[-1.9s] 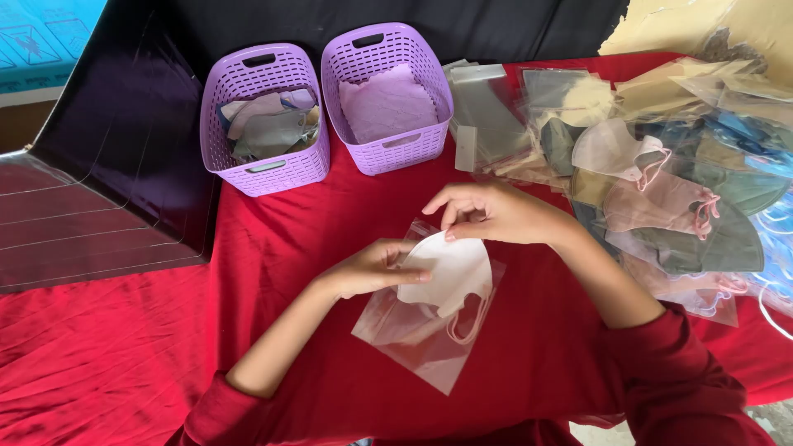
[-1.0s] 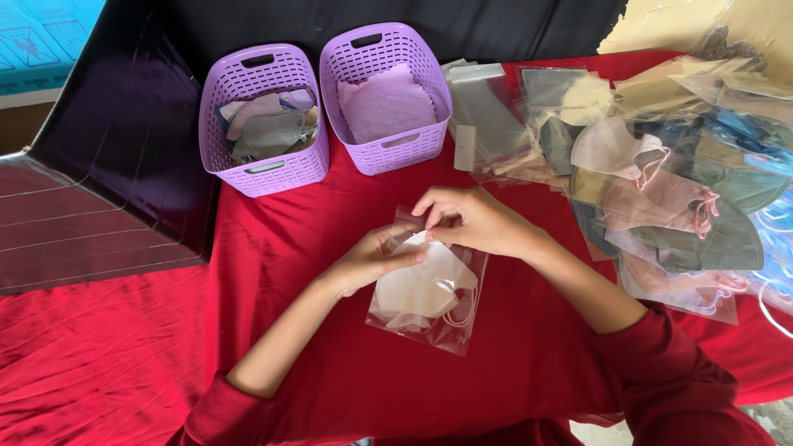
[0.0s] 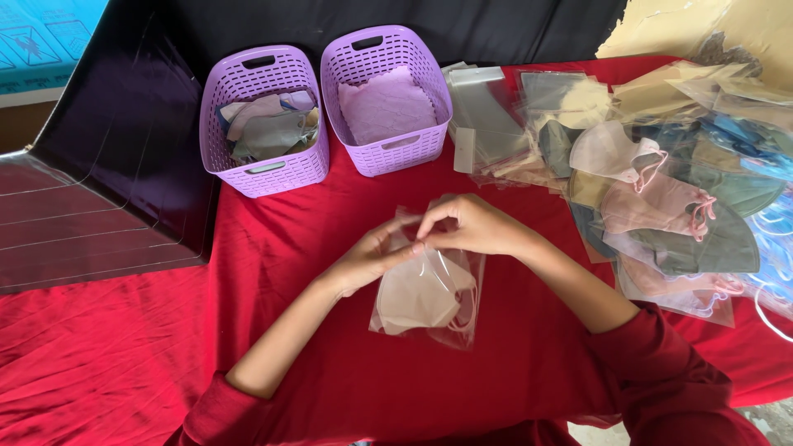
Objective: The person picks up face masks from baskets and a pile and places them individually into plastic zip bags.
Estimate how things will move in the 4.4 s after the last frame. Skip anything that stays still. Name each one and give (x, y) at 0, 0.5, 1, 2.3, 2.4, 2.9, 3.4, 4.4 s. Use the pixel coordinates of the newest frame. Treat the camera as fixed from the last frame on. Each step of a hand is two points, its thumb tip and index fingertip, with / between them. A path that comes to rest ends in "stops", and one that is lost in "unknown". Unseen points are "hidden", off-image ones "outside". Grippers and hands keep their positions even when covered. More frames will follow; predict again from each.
pale pink face mask: (421, 291) (405, 254) (413, 241) (609, 211) stops
clear plastic zip bag: (428, 282) (402, 242) (409, 234) (613, 212) stops
left hand: (421, 244)/(422, 213) (412, 245)/(402, 205) (415, 245)/(396, 209) (414, 242)/(395, 206) (412, 242)/(395, 207) (412, 242)/(394, 207) (413, 243)/(395, 208) (468, 241)/(462, 196)
right hand: (421, 245)/(418, 243) (409, 236)/(404, 204) (427, 220)/(432, 173) (524, 150)/(529, 131) (512, 128)/(531, 118) (519, 122)/(546, 110) (529, 118)/(541, 106) (546, 116)/(549, 113)

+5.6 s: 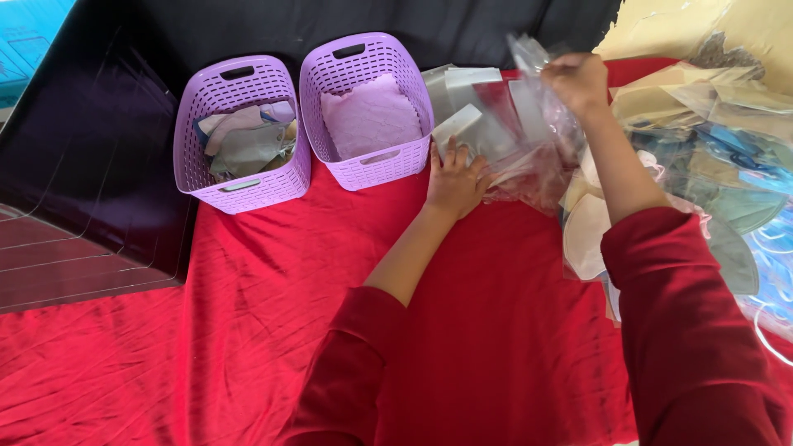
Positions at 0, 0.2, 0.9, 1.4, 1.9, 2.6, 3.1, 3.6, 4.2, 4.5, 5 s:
light gray face mask: (247, 150) (247, 150) (247, 150) (247, 150) (260, 134) (239, 118) (337, 95) (422, 281) (405, 280) stops
dark gray mask in clear bag: hidden hidden (505, 196) (485, 173) (503, 180) (503, 180) (486, 165) (704, 47) (649, 132) (603, 150) (603, 150)
bunch of clear plastic bags: (548, 105) (513, 133) (526, 130) (492, 127) stops
left hand: (493, 175)/(483, 160) (488, 172)/(483, 153) (484, 201)/(458, 165) (343, 181)/(330, 199) (253, 145)/(226, 130) (222, 130)/(214, 125) (325, 111)/(329, 98) (419, 265)/(414, 262) (398, 251)/(386, 212) (438, 292)/(427, 240) (410, 258)/(417, 230)
right hand: (546, 73)/(543, 66) (498, 101)/(492, 97) (448, 134)/(462, 107) (478, 132)/(477, 126) (427, 229)/(427, 226) (429, 226)/(426, 223) (482, 181)/(484, 171) (766, 60)/(760, 52) (601, 143)/(614, 140) (495, 176)/(495, 164) (513, 164)/(507, 155)

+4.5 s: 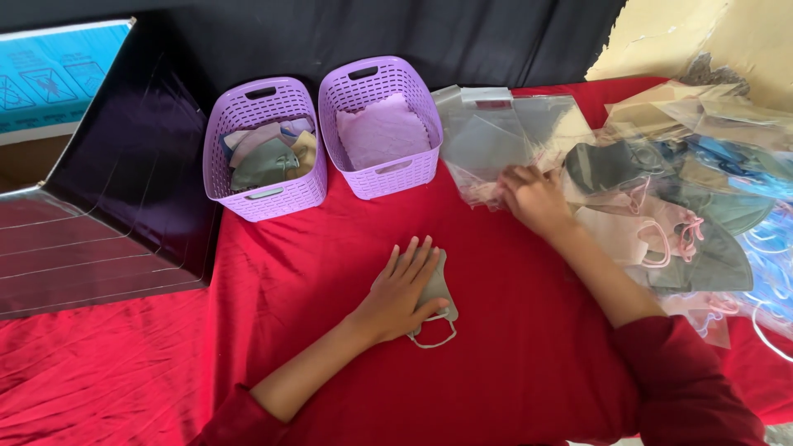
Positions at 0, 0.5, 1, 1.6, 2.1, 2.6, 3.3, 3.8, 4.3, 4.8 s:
light gray face mask: (432, 287) (432, 287) (432, 287) (432, 287) (415, 299) (430, 275) (455, 250) (451, 218) (442, 224) (462, 230)
clear plastic zip bag: hidden (493, 156) (477, 149) (377, 294) (388, 288) (377, 213) (366, 299) (390, 286) (397, 289) (384, 292)
left hand: (450, 301)/(438, 252) (424, 267)/(428, 243) (385, 231)/(424, 237) (377, 254)/(406, 246) (395, 267)/(404, 256) (353, 221)/(361, 213) (384, 285)/(376, 245) (396, 265)/(392, 259) (398, 281)/(398, 266) (392, 284)/(394, 268)
right hand: (501, 191)/(501, 180) (518, 180)/(513, 171) (497, 175)/(486, 170) (444, 265)/(410, 271) (422, 269)/(417, 252) (448, 247)/(441, 245) (485, 218)/(469, 219) (500, 196)/(485, 186) (489, 202)/(475, 190) (516, 212)/(499, 203)

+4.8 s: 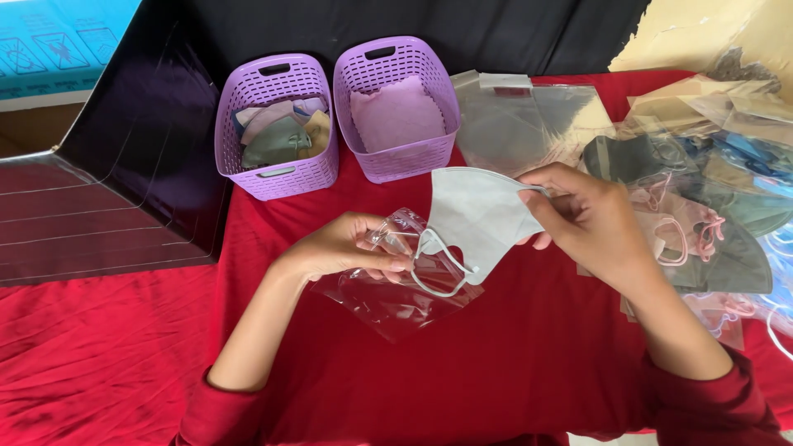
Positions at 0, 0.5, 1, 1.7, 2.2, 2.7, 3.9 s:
light gray face mask: (483, 219) (481, 218) (464, 235) (456, 275) (445, 266) (437, 272) (397, 257)
clear plastic zip bag: (396, 279) (400, 283) (400, 287) (410, 309) (416, 287) (422, 275) (399, 244)
left hand: (405, 271)/(407, 255) (412, 263)/(415, 254) (412, 272)/(414, 260) (434, 292)/(437, 279) (438, 271)/(439, 260) (446, 255)/(444, 247) (404, 226)/(389, 187)
right hand: (536, 204)/(519, 194) (530, 204)/(517, 194) (508, 217)/(493, 199) (477, 239)/(463, 238) (473, 233)/(467, 219) (464, 230)/(461, 215) (409, 279)/(401, 238)

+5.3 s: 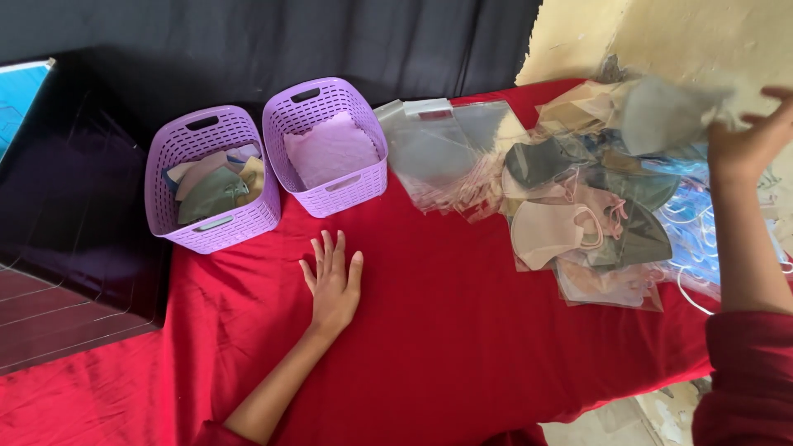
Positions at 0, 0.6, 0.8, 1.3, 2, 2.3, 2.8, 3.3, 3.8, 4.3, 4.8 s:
light gray face mask: (667, 115) (644, 126) stops
clear plastic zip bag: (669, 118) (646, 127) stops
sage green face mask: (212, 195) (212, 195) (212, 195) (223, 190) (196, 129) (354, 218) (400, 317) stops
clear plastic zip bag: hidden hidden hidden hidden hidden hidden (447, 174) (369, 206) (352, 309) (363, 302) (358, 300)
left hand: (357, 255)/(341, 232) (365, 258)/(341, 235) (339, 242)/(311, 209) (208, 190)/(193, 191) (178, 146)/(171, 143) (320, 187)/(335, 188) (393, 273)/(397, 258) (321, 232)/(367, 244) (333, 260)/(365, 269) (355, 272)/(364, 270) (350, 272)/(353, 266)
right hand: (718, 109)/(764, 89) (448, 233)/(446, 225) (407, 291)/(391, 258) (405, 290)/(390, 258) (405, 285)/(391, 256) (442, 205)/(446, 182) (443, 200)/(449, 197) (392, 257)/(401, 263) (392, 298)/(386, 300) (421, 262)/(413, 250) (415, 306)/(407, 281)

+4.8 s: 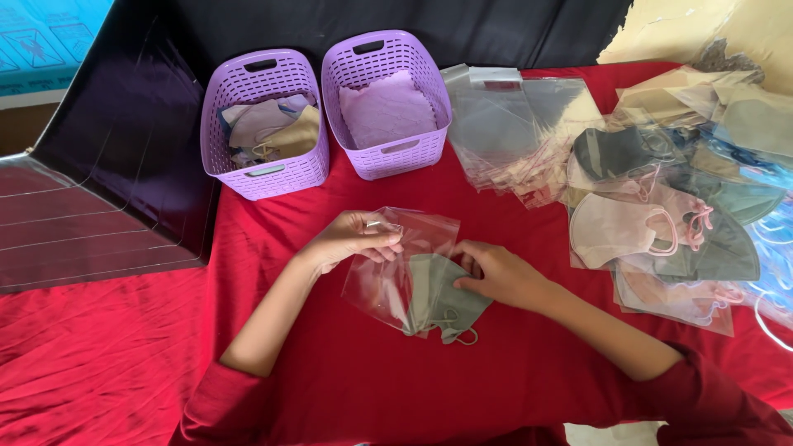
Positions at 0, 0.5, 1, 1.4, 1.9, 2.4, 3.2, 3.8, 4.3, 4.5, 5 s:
sage green face mask: (446, 294) (493, 241) (510, 181) (517, 196) (481, 206) (476, 198) (467, 201) (460, 228) (475, 232) (469, 241) (464, 257)
clear plastic zip bag: (400, 270) (398, 260) (408, 257) (412, 261) (409, 274) (411, 277) (410, 271) (420, 275) (406, 276) (408, 278) (425, 281)
left hand: (397, 241)/(399, 235) (394, 234)/(398, 226) (403, 246)/(411, 237) (407, 250)/(412, 246) (404, 259)/(413, 244) (406, 262)/(422, 245) (413, 255)/(419, 241) (415, 263)/(422, 239) (415, 268)/(428, 238) (416, 265)/(427, 237) (423, 256)/(431, 237)
right hand: (458, 286)/(452, 259) (515, 229)/(506, 225) (546, 165)/(555, 172) (539, 176)/(527, 188) (498, 193)/(486, 184) (496, 191)/(489, 187) (494, 191)/(483, 191) (492, 216)/(481, 223) (492, 216)/(475, 218) (482, 220)/(467, 223) (468, 240)/(457, 245)

